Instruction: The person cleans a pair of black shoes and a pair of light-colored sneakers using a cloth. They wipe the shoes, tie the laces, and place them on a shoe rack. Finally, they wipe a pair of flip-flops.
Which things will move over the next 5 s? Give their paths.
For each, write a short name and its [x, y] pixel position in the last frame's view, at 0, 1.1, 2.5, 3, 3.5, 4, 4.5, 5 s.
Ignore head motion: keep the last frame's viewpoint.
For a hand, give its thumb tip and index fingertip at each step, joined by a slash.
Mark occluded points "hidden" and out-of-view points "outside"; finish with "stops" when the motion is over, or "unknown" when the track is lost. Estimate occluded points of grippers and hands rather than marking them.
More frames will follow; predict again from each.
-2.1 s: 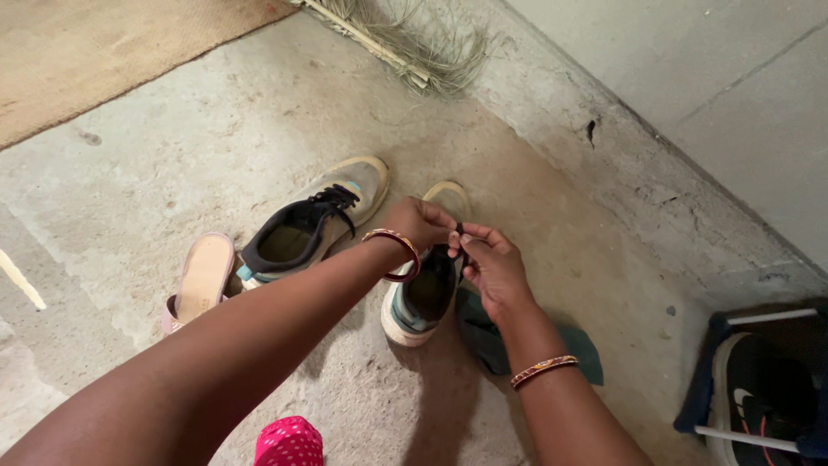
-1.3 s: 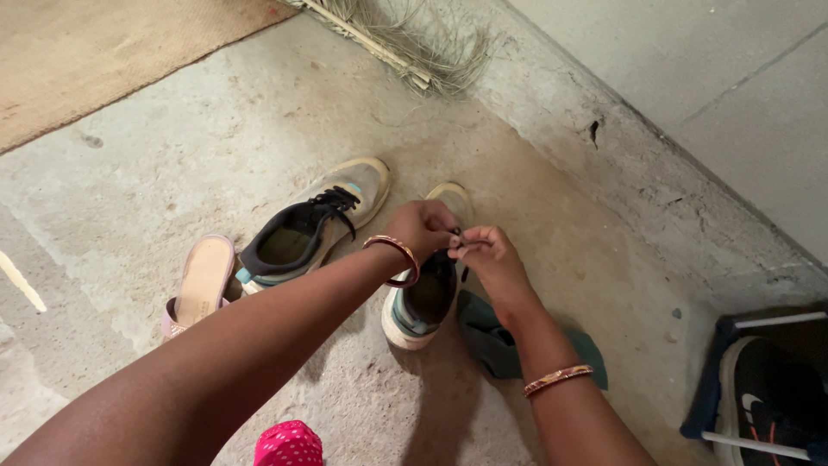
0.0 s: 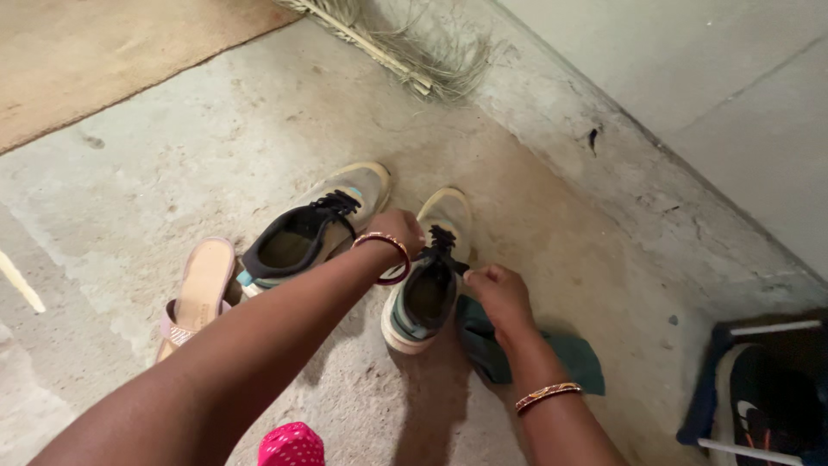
light sneaker with black laces: [430, 269] [455, 247] [460, 235] [438, 228] [408, 317] stops
teal cloth: [533, 349] [533, 349] [533, 349] [533, 349] [533, 348] [613, 385] hidden hidden
left hand: [419, 241]/[414, 238] [404, 296]/[413, 288] [409, 253]/[421, 242] [382, 253]/[387, 241] [380, 247]/[383, 226] [506, 280]/[531, 202] unknown
right hand: [469, 271]/[470, 279] [448, 309]/[465, 282] [470, 289]/[500, 257] [451, 300]/[458, 270] [514, 355]/[519, 329] [686, 329]/[669, 322] unknown

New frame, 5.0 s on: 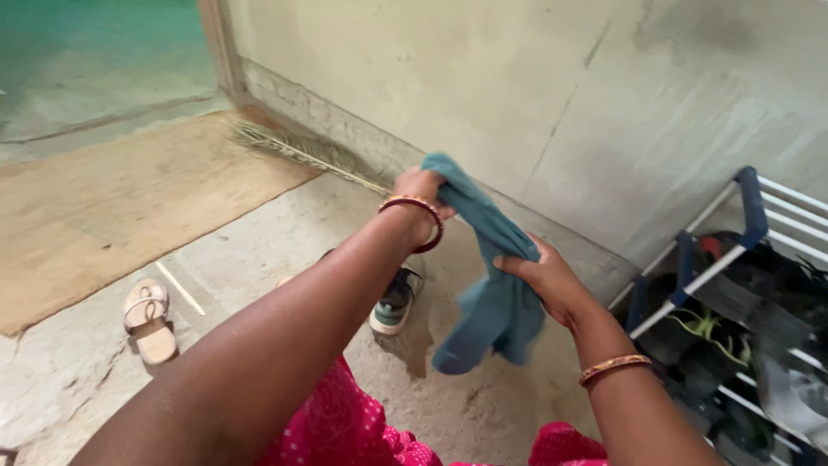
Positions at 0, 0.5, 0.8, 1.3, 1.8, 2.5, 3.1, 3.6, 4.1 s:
light sneaker with black laces: [395, 300] [395, 300] [395, 300] [395, 300] [395, 300] [395, 300] [395, 300] [401, 277] [385, 262]
teal cloth: [494, 272] [496, 284] [436, 180] [405, 230] [470, 135] [479, 137] [421, 244] [427, 259] [427, 259]
left hand: [453, 200]/[452, 181] [404, 227]/[401, 222] [384, 212]/[384, 203] [373, 227]/[379, 216] [365, 236]/[369, 229] [349, 235]/[353, 230] [348, 237]/[351, 233] [340, 252]/[342, 250] [334, 248]/[333, 245]
right hand: [499, 265]/[498, 240] [489, 279]/[486, 253] [461, 188]/[455, 155] [446, 195]/[464, 184] [472, 164]/[495, 156] [483, 185]/[503, 179] [446, 266]/[449, 263] [387, 307]/[385, 289] [356, 280]/[347, 252]

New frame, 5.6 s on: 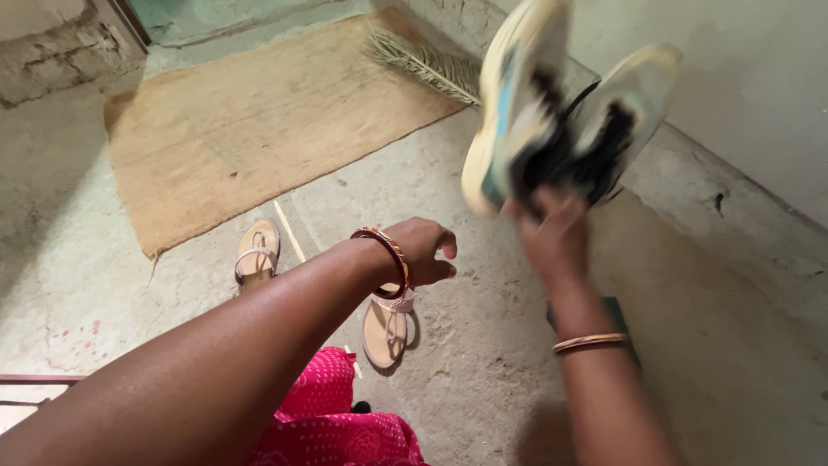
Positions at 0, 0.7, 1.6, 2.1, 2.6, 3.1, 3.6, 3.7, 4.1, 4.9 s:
light sneaker with black laces: [618, 127] [529, 289] [510, 302] stops
light sneaker with black laces: [524, 110] [455, 308] [462, 309] stops
teal cloth: [608, 324] [608, 324] [608, 324] [594, 344] [762, 439] outside hidden hidden outside [531, 465]
left hand: [451, 276]/[448, 255] [461, 283]/[460, 264] [464, 299]/[463, 281] [471, 290]/[473, 270] [653, 317]/[699, 215] [775, 339]/[750, 301] [824, 431]/[815, 385] [827, 354]/outside [669, 225]/[666, 220] [476, 203]/[495, 168]
right hand: [508, 205]/[534, 207] [477, 354]/[480, 336] [538, 326]/[550, 324] [587, 309]/[604, 315] [798, 262]/[743, 271] outside outside outside [646, 410]/[663, 329] [579, 371]/[543, 297]

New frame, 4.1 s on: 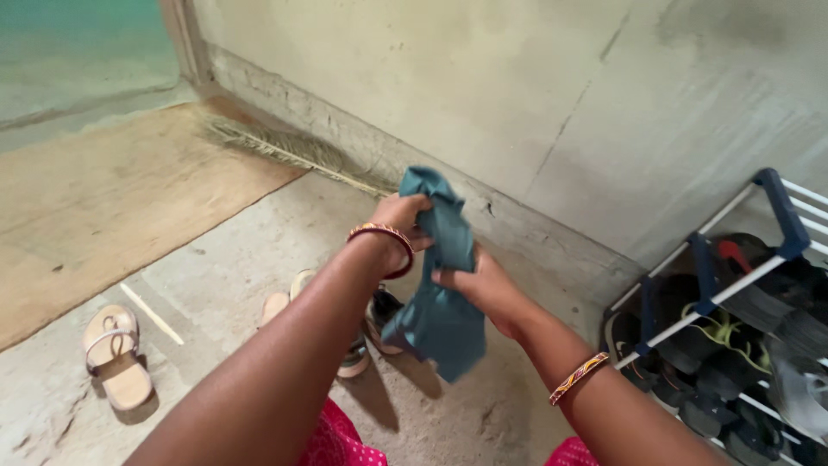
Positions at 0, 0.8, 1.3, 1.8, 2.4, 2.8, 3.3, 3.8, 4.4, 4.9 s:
teal cloth: [440, 272] [414, 323] [348, 235] [385, 113] [374, 118] [322, 253] [303, 276] [331, 131] [355, 258] [396, 247]
left hand: [428, 201]/[429, 201] [332, 220]/[339, 196] [285, 212]/[290, 199] [279, 256]/[281, 248] [261, 259]/[264, 250] [261, 255]/[260, 250] [247, 250]/[241, 248] [259, 252]/[257, 250] [300, 270]/[307, 267] [352, 311]/[362, 311]
right hand: [436, 276]/[438, 248] [420, 304]/[389, 270] [364, 233]/[347, 200] [389, 173]/[396, 148] [399, 144]/[403, 122] [341, 242]/[334, 231] [329, 264]/[327, 260] [359, 176]/[359, 156] [382, 258]/[374, 249] [418, 245]/[414, 233]

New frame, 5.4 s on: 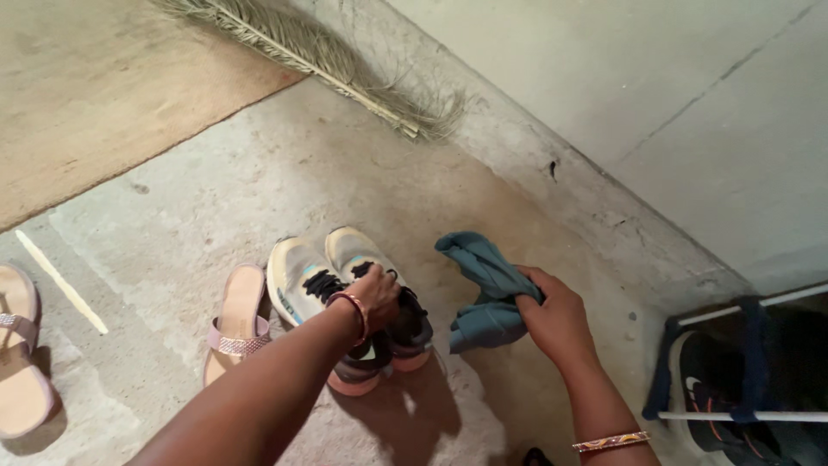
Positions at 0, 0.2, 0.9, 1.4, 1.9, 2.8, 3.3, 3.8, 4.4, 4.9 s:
light sneaker with black laces: [386, 293] [392, 277] [358, 270] [380, 268] [380, 268] [380, 268] [380, 268] [386, 262] [446, 184] [421, 290]
light sneaker with black laces: [314, 295] [330, 306] [332, 321] [348, 322] [348, 322] [352, 322] [352, 306] [354, 299] [375, 194] [338, 279]
teal cloth: [492, 291] [508, 279] [517, 323] [572, 100] [363, 252] [502, 272] [517, 360] stops
left hand: [382, 310]/[375, 305] [384, 289]/[377, 285] [389, 291]/[388, 285] [340, 265]/[342, 266] [259, 272]/[263, 266] [294, 351]/[283, 345] [305, 347]/[300, 328] [309, 297]/[312, 286] [291, 249]/[299, 243] [369, 335]/[362, 330]
right hand: [523, 299]/[517, 269] [551, 271]/[545, 241] [545, 282]/[538, 278] [619, 88]/[644, 58] [381, 233]/[378, 212] [524, 270]/[526, 265] [419, 335]/[435, 289] [405, 317]/[414, 313] [420, 257]/[433, 249] [414, 346]/[413, 323]

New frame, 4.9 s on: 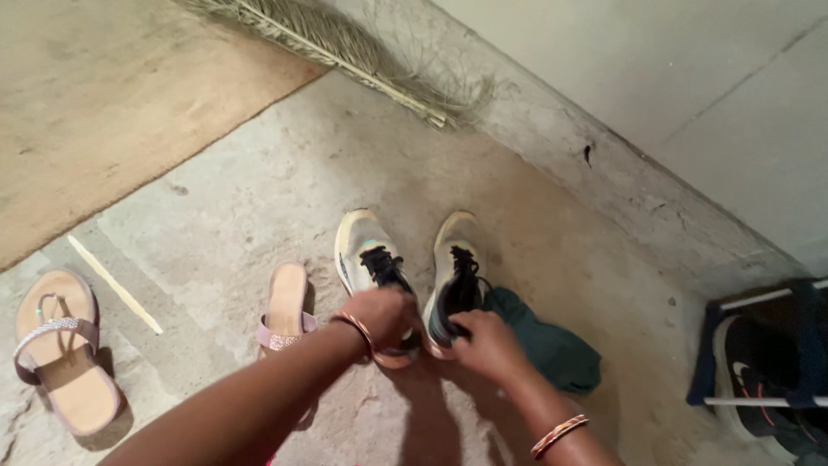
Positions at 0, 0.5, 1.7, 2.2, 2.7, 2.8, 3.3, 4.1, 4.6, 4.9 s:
light sneaker with black laces: [457, 282] [463, 268] [673, 353] hidden hidden hidden hidden outside hidden hidden
light sneaker with black laces: [375, 274] [379, 273] [557, 375] hidden hidden hidden hidden hidden hidden hidden
left hand: [407, 329]/[400, 324] [420, 313]/[410, 316] [518, 296]/[540, 270] unknown
right hand: [454, 340]/[451, 317] [466, 290]/[470, 271] [694, 396]/[690, 350] unknown

